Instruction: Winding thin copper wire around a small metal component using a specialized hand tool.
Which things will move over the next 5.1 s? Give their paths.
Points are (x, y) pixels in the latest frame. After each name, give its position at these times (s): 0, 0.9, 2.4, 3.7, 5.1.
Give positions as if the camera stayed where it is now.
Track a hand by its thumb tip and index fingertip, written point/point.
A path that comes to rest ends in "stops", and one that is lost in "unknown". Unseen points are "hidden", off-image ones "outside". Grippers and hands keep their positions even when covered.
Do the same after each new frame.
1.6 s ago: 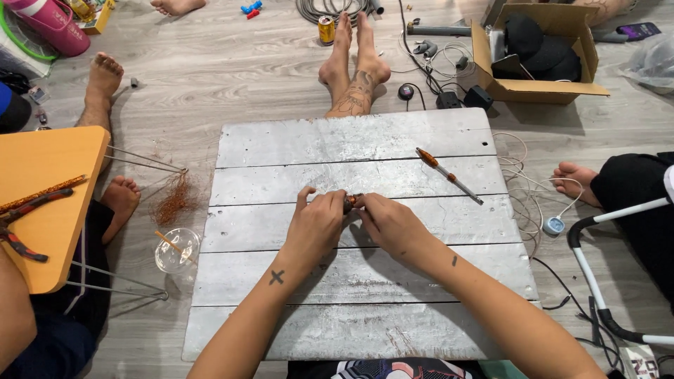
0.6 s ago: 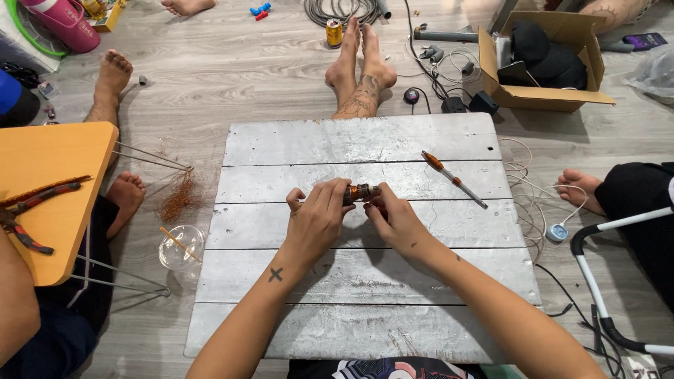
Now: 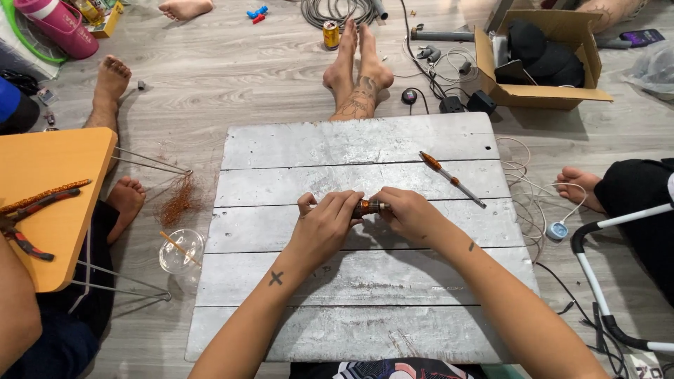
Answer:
metal motor armature with copper windings: (349, 208) (341, 198) (346, 212) (357, 220) (356, 222)
thin metal winding tool wrapped in copper wire: (452, 179) (452, 179) (451, 181) (444, 184) (422, 191)
left hand: (364, 216)/(361, 190) (355, 206)/(346, 180) (364, 220)/(359, 197) (371, 230)/(370, 204) (365, 229)/(361, 209)
right hand: (380, 207)/(376, 205) (364, 212)/(362, 208) (371, 212)/(367, 210) (378, 206)/(378, 203) (379, 213)/(380, 210)

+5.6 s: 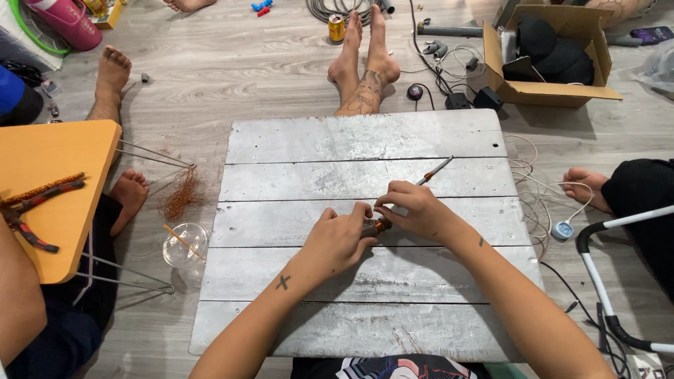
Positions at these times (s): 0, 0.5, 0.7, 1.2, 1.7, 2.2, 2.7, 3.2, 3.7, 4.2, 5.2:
metal motor armature with copper windings: (364, 230) (355, 212) (353, 209) (348, 202) (354, 213) (362, 238) (353, 221) (350, 208) (352, 207) (367, 238) (351, 210)
thin metal winding tool wrapped in copper wire: (423, 180) (422, 184) (422, 183) (422, 183) (416, 184) (413, 183) (409, 184) (410, 184) (408, 181) (409, 180) (408, 186)
left hand: (372, 240)/(368, 216) (364, 221)/(357, 196) (365, 219)/(355, 198) (360, 207)/(352, 191) (363, 221)/(356, 200) (370, 248)/(363, 221) (364, 230)/(359, 208) (365, 215)/(357, 196) (367, 216)/(367, 194) (375, 253)/(368, 226) (365, 217)/(358, 199)
right hand: (381, 208)/(380, 205) (374, 217)/(377, 214) (375, 215)/(379, 214) (377, 211)/(380, 208) (380, 209)/(381, 212) (376, 219)/(381, 217) (370, 221)/(375, 218) (375, 216)/(377, 213) (378, 208)/(382, 209) (380, 210)/(376, 210) (376, 211)/(372, 211)

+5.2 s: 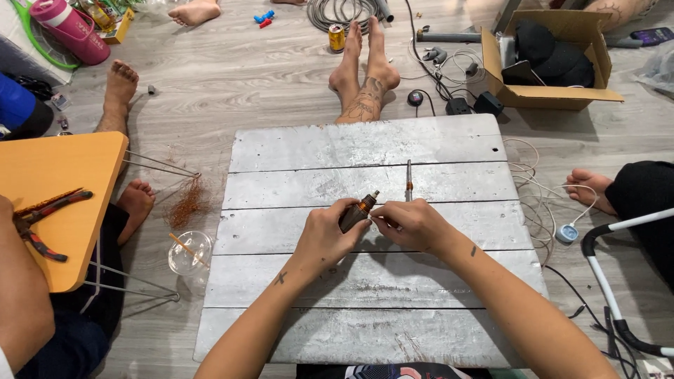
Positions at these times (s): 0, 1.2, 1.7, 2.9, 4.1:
metal motor armature with copper windings: (353, 216) (352, 207) (324, 193) (261, 171) (263, 171)
thin metal winding tool wrapped in copper wire: (409, 192) (408, 179) (427, 177) (455, 175) (455, 179)
left hand: (366, 222)/(359, 205) (359, 208)/(353, 197) (326, 182)/(318, 176) (248, 158)/(242, 161) (255, 157)/(249, 153)
right hand: (378, 217)/(374, 217) (378, 214)/(373, 204) (398, 190)/(393, 184) (432, 172)/(422, 163) (427, 172)/(424, 164)

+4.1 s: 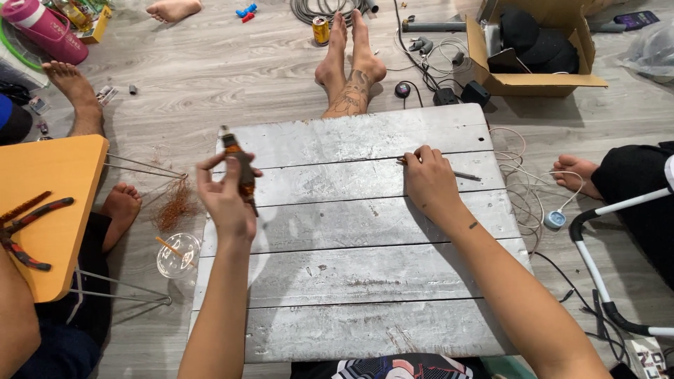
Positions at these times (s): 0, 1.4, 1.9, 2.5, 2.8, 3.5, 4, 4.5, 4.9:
metal motor armature with copper windings: (240, 169) (323, 204) (340, 227) (336, 221) (336, 219) (333, 214) (332, 210) stops
left hand: (231, 155)/(224, 152) (338, 206)/(331, 192) (351, 236)/(343, 211) (352, 228)/(347, 204) (347, 228)/(343, 206) (346, 223)/(341, 201) (342, 221)/(341, 197) (344, 219)/(339, 194) (344, 217)/(339, 191)
right hand: (410, 163)/(407, 156) (360, 206)/(357, 205) (361, 209)/(361, 209) (356, 217)/(364, 214) (358, 223)/(365, 222) (357, 227)/(365, 226) (358, 226)/(362, 224) (358, 224)/(359, 220) (356, 225)/(353, 219)

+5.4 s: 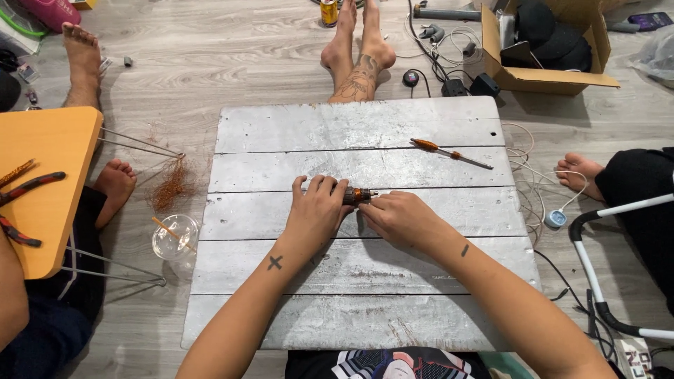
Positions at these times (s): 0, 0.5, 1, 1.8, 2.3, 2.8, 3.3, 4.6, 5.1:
metal motor armature with copper windings: (340, 195) (340, 195) (341, 195) (341, 196) (342, 195) (335, 192) (334, 187) (351, 209) (355, 206)
left hand: (349, 207)/(346, 181) (347, 205)/(346, 180) (348, 206)/(347, 182) (347, 205)/(349, 184) (348, 206)/(343, 184) (348, 199)/(334, 182) (349, 193)/(332, 178) (367, 219)/(361, 195) (365, 214)/(361, 193)
right hand: (366, 213)/(364, 209) (367, 214)/(366, 211) (370, 214)/(371, 210) (366, 213)/(369, 212) (365, 217)/(369, 214) (367, 206)/(365, 205) (366, 200)/(363, 200) (384, 201)/(375, 203) (381, 196)/(381, 193)

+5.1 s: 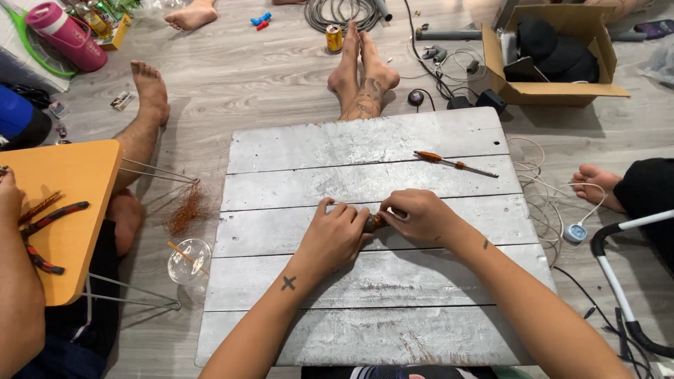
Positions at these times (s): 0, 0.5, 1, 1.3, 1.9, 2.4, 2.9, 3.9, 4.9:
metal motor armature with copper windings: (360, 223) (355, 213) (351, 207) (352, 207) (362, 230) (356, 223) (341, 205) (359, 219) (360, 225)
thin metal winding tool wrapped in copper wire: (455, 164) (455, 164) (457, 165) (458, 167) (457, 170) (448, 183) (444, 182) (444, 182) (431, 187)
left hand: (370, 231)/(366, 211) (366, 225)/(359, 202) (364, 215)/(353, 198) (364, 215)/(356, 195) (371, 240)/(371, 217) (371, 232)/(364, 210) (355, 212)/(341, 192) (369, 227)/(362, 206) (368, 222)/(376, 226)
right hand: (385, 213)/(384, 210) (378, 220)/(383, 218) (380, 217)/(381, 215) (379, 216)/(380, 216) (382, 215)/(381, 211) (375, 215)/(375, 212) (368, 222)/(366, 216) (378, 210)/(376, 207) (381, 206)/(380, 208)

